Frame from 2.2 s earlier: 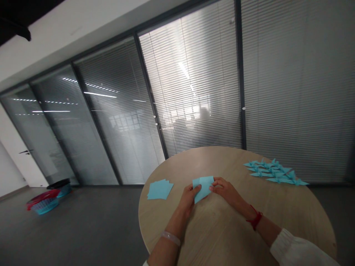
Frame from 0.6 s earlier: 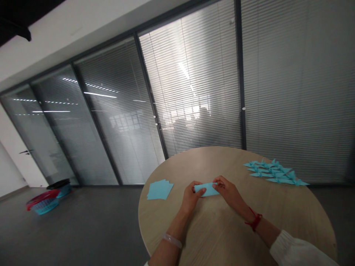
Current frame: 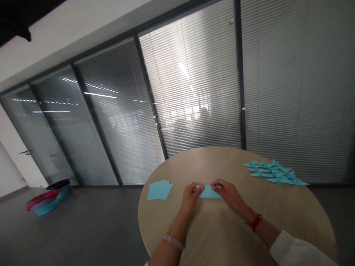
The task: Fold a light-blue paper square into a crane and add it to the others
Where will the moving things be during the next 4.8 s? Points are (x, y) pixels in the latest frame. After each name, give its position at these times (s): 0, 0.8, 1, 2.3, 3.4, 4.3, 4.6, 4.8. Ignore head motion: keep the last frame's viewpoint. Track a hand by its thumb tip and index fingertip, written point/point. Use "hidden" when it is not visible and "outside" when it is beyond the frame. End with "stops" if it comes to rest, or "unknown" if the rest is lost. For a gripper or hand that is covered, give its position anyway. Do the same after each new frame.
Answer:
light-blue paper square: (209, 192) (208, 189) (208, 191) (207, 190) (208, 184) (201, 188) (207, 190) (209, 192)
left hand: (205, 187)/(204, 189) (205, 188)/(201, 186) (203, 186)/(203, 187) (203, 185)/(203, 194) (209, 190)/(207, 200) (201, 185)/(203, 188) (205, 187)/(210, 192) (207, 189)/(213, 193)
right hand: (212, 187)/(211, 188) (210, 188)/(211, 189) (210, 189)/(211, 190) (210, 189)/(211, 190) (212, 184)/(213, 185) (207, 198)/(203, 196) (210, 189)/(209, 190) (211, 188)/(210, 189)

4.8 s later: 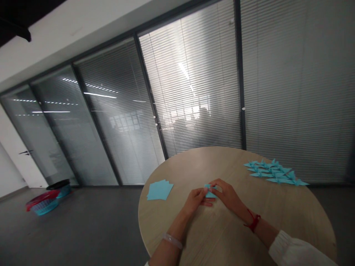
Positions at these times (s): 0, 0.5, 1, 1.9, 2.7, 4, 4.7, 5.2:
left hand: (208, 189)/(213, 193) (212, 194)/(214, 197) (213, 196)/(215, 200) (206, 187)/(204, 192) (202, 186)/(203, 193) (205, 187)/(209, 187) (206, 189)/(205, 189) (214, 198)/(212, 188)

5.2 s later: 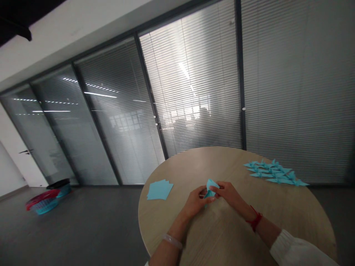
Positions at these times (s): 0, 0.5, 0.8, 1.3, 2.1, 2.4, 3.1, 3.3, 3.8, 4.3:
light-blue paper square: (211, 188) (206, 192) (207, 190) (208, 191) (207, 193) (207, 194) (209, 196) (212, 199) (210, 194) (211, 190)
right hand: (210, 186)/(215, 193) (211, 187)/(215, 190) (211, 191)/(210, 184) (217, 186)/(210, 186) (210, 190)/(208, 192) (209, 190)/(207, 192) (211, 190)/(210, 192) (211, 190)/(210, 194) (212, 188)/(212, 193) (214, 185)/(214, 190)

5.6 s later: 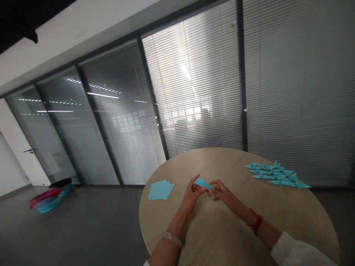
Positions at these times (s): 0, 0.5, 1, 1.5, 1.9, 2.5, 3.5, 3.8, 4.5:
light-blue paper square: (205, 185) (208, 187) (209, 190) (212, 197) (208, 195) (206, 195) (203, 192) (205, 193) (206, 188)
left hand: (205, 187)/(200, 176) (204, 189)/(201, 177) (205, 190)/(204, 180) (209, 191)/(210, 193) (204, 186)/(207, 187) (201, 184)/(205, 185) (210, 199)/(204, 182) (208, 194)/(203, 182) (205, 188)/(202, 180)
right hand: (209, 190)/(210, 186) (214, 183)/(215, 188) (215, 183)/(215, 188) (213, 187)/(210, 186) (211, 189)/(208, 187) (214, 186)/(208, 184) (211, 192)/(210, 193) (212, 193)/(209, 182) (212, 186)/(213, 185)

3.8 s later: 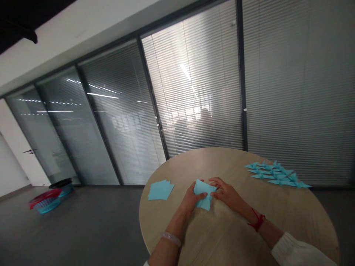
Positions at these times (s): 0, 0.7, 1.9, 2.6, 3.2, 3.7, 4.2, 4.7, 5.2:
light-blue paper square: (205, 194) (206, 189) (210, 204) (211, 211) (211, 213) (214, 212) (216, 215) (217, 212) (214, 213)
left hand: (208, 194)/(203, 182) (205, 188)/(202, 180) (209, 191)/(208, 192) (209, 191)/(209, 190) (210, 192)/(208, 194) (207, 188)/(205, 193) (207, 189)/(205, 196) (204, 186)/(207, 195) (207, 190)/(207, 191)
right hand: (211, 193)/(209, 182) (212, 186)/(213, 185) (210, 196)/(210, 193) (208, 200)/(212, 199) (207, 201)/(210, 202) (209, 205)/(210, 203) (210, 207)/(212, 205) (207, 200)/(214, 204) (207, 197)/(214, 204)

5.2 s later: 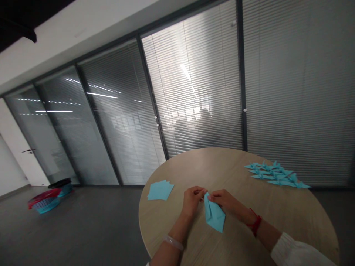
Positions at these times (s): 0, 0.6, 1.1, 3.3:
light-blue paper square: (214, 214) (213, 217) (215, 217) (208, 201)
left hand: (208, 190)/(207, 192) (209, 191)/(206, 184) (210, 192)/(205, 184) (210, 194)/(209, 194)

